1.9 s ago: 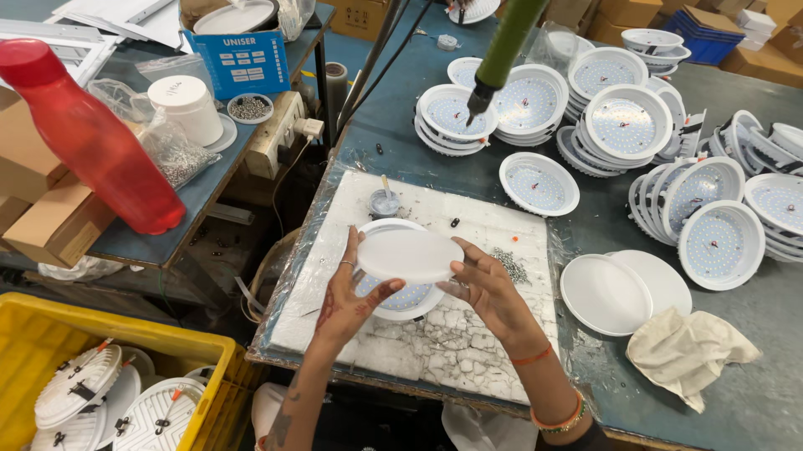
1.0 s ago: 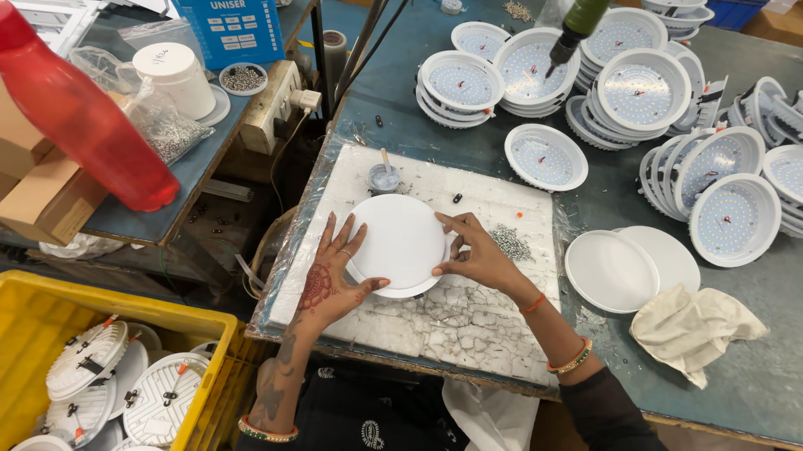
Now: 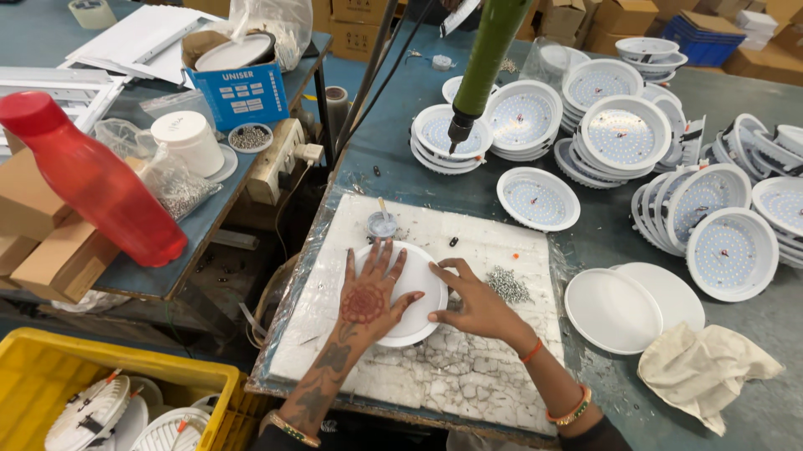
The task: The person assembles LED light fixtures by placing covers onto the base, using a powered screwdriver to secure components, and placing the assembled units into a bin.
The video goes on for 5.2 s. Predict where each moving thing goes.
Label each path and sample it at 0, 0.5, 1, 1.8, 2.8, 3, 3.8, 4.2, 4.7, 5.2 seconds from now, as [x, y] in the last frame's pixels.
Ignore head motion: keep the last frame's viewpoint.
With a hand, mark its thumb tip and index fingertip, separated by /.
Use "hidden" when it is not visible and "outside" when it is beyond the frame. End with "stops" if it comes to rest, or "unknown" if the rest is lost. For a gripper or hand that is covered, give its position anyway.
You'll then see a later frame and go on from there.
white round diffuser cover: [401, 293] [396, 292] [410, 282] [455, 326] [480, 343] [483, 374] [456, 353] [459, 347] [466, 374] [471, 389]
white LED housing with black clips: [401, 301] [401, 299] [409, 285] [452, 299] [484, 295] [480, 309] [447, 295] [435, 302] [438, 310] [441, 314]
left hand: [420, 295]/[401, 251] [384, 264]/[354, 242] [365, 291]/[365, 280] [447, 328]/[444, 279] [494, 355]/[478, 282] [479, 372]/[490, 322] [460, 356]/[454, 313] [464, 353]/[458, 312] [456, 382]/[463, 336] [457, 381]/[477, 354]
right hand: [428, 319]/[430, 266] [423, 342]/[434, 306] [434, 310]/[456, 253] [464, 333]/[468, 259] [501, 321]/[487, 313] [501, 324]/[495, 347] [445, 362]/[460, 318] [448, 355]/[463, 312] [456, 375]/[462, 331] [470, 380]/[473, 337]

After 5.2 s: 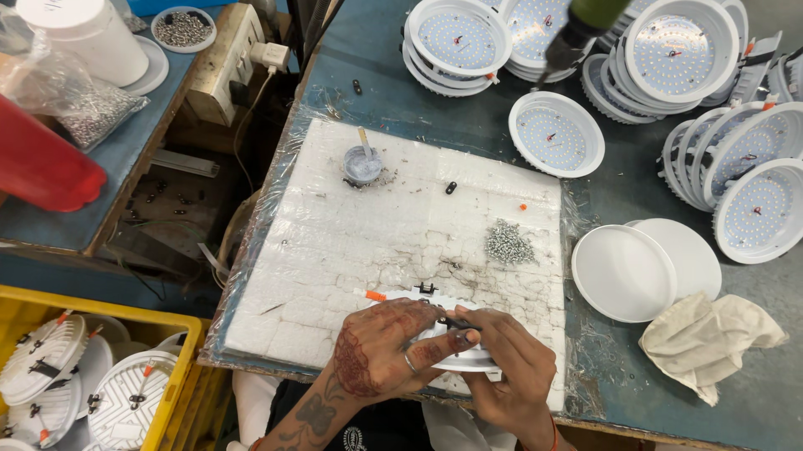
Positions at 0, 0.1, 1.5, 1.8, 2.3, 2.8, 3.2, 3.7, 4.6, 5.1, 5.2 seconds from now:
white round diffuser cover: [462, 367] [464, 366] [457, 382] [458, 383] [459, 381] [465, 384] [467, 388] stops
left hand: [445, 353]/[473, 334] [447, 352]/[476, 332] [439, 352]/[466, 348] [437, 353]/[463, 349] [440, 356]/[466, 348] [445, 351]/[469, 352] [449, 360]/[470, 356] [451, 367]/[474, 361] stops
right hand: [460, 354]/[468, 310] [462, 345]/[473, 314] [472, 360]/[463, 314] [477, 364]/[464, 315] [482, 367]/[464, 316] [454, 351]/[467, 317] [449, 356]/[469, 321] [443, 368]/[471, 324] [434, 373]/[469, 329] stops

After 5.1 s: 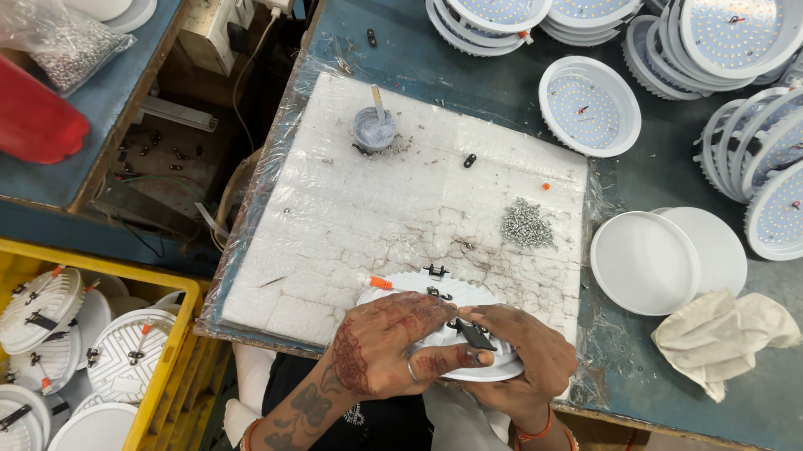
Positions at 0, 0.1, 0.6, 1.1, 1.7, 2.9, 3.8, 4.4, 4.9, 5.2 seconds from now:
white round diffuser cover: [479, 377] [478, 377] [476, 371] [469, 376] [466, 345] [477, 281] [471, 306] [468, 294] stops
white LED housing with black clips: [444, 323] [444, 323] [445, 321] [440, 322] [455, 319] [478, 269] [471, 289] [469, 280] stops
green electric screwdriver: [517, 3] [517, 3] [517, 3] [517, 3] [517, 3] [517, 3] [517, 3] [517, 3] [517, 3] outside
left hand: [458, 354]/[481, 350] [458, 354]/[481, 350] [458, 349]/[476, 342] [456, 350]/[472, 345] [464, 347]/[470, 312] [472, 293]/[480, 248] [448, 310]/[460, 276] [460, 301]/[464, 264] [456, 298]/[464, 258] [462, 298]/[469, 258]
right hand: [441, 350]/[479, 310] [440, 354]/[480, 311] [438, 348]/[479, 310] [450, 344]/[472, 310] [433, 348]/[469, 290] [521, 190]/[522, 185] [492, 181]/[485, 175] [491, 168]/[496, 169] [498, 101]/[496, 81] [488, 70]/[491, 30]

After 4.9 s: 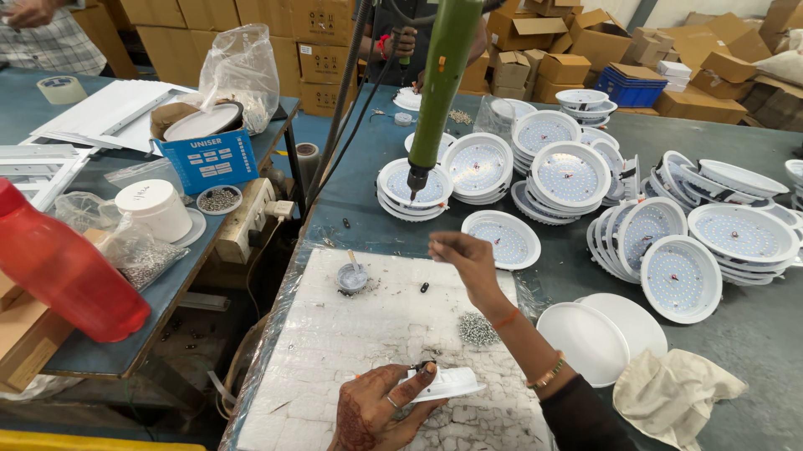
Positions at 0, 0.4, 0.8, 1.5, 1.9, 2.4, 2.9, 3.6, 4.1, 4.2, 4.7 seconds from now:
green electric screwdriver: [443, 78] [459, 88] [488, 77] [488, 77] [442, 80] [468, 81] [468, 89] [487, 106] [621, 262] [616, 286] [601, 293]
left hand: [439, 405]/[434, 362] [444, 404]/[438, 362] [452, 400]/[445, 354] [449, 399]/[442, 358] [450, 399]/[443, 354] [449, 398]/[442, 355] [452, 396]/[444, 353] [449, 389]/[443, 348] [439, 415]/[439, 376] [445, 415]/[444, 375] [450, 414]/[451, 371]
right hand: [437, 247]/[434, 235] [423, 229]/[420, 207] [459, 277]/[453, 270] [466, 206]/[472, 189] [418, 211]/[421, 197] [429, 219]/[431, 204] [437, 205]/[436, 191] [515, 85]/[468, 98] [743, 283]/[576, 286] [749, 315]/[574, 306] [705, 330]/[554, 316]

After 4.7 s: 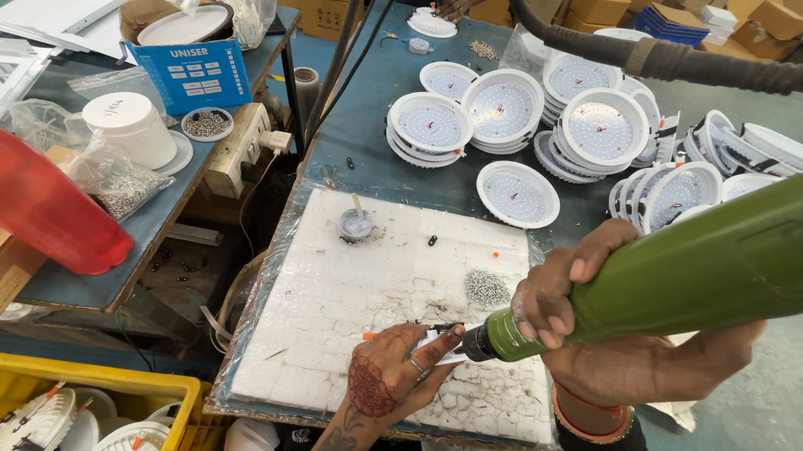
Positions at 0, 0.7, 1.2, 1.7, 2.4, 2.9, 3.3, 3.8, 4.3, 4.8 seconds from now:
white round diffuser cover: [452, 361] [453, 357] [439, 332] [447, 340] [441, 333] [401, 285] [394, 284] [402, 284] stops
white LED housing with black clips: [442, 343] [443, 338] [433, 317] [441, 324] [437, 317] [401, 285] [394, 284] [402, 284] stops
green electric screwdriver: [671, 276] [649, 302] [641, 264] [646, 272] [678, 132] [486, 22] stops
left hand: [450, 368]/[456, 329] [458, 364]/[459, 325] [457, 342]/[453, 296] [459, 348]/[459, 311] [448, 331]/[436, 290] [413, 259]/[385, 212] [407, 258]/[381, 217] [423, 271]/[395, 211] [424, 276]/[401, 211] [422, 286]/[399, 213]
right hand: [774, 323]/[590, 289] [760, 369]/[582, 308] [675, 303]/[540, 270] [705, 322]/[550, 280] [618, 258]/[631, 178] [401, 325]/[440, 227] [400, 345]/[423, 239] [400, 334]/[435, 240] [406, 341]/[439, 245] [407, 336]/[440, 247]

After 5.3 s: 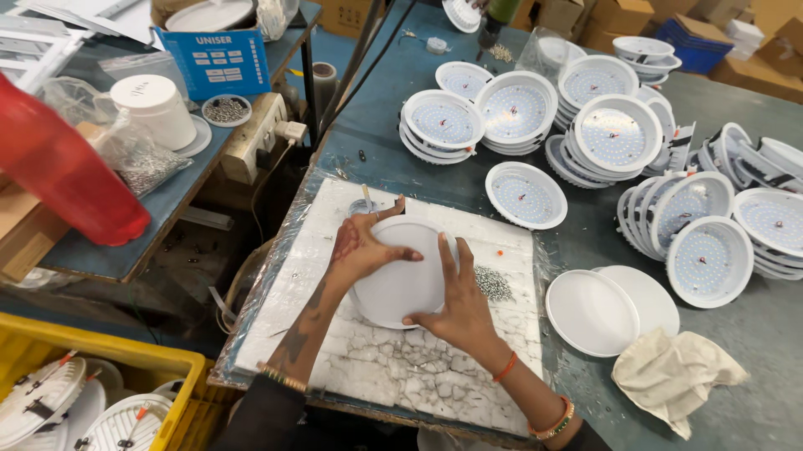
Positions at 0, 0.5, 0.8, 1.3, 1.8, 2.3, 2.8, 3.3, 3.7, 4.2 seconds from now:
white round diffuser cover: [401, 272] [392, 260] [392, 263] [397, 263] [391, 266] [390, 266] [388, 268] [391, 265] [402, 284] [429, 300]
white LED housing with black clips: [401, 272] [394, 257] [394, 260] [398, 268] [395, 270] [393, 269] [391, 271] [393, 269] [402, 282] [426, 277]
left hand: [422, 263]/[401, 202] [397, 234]/[380, 200] [399, 232]/[364, 210] [405, 316]/[397, 260] [406, 314]/[396, 262] [414, 313]/[402, 258] [406, 311]/[402, 263] [378, 272]/[334, 239] [408, 270]/[377, 223] [436, 306]/[420, 247]
right hand: [406, 325]/[444, 235] [379, 312]/[375, 258] [401, 313]/[385, 264] [424, 307]/[413, 243] [420, 311]/[422, 227] [423, 309]/[421, 232] [421, 293]/[418, 234] [421, 288]/[426, 232] [423, 306]/[455, 253] [428, 319]/[462, 275]

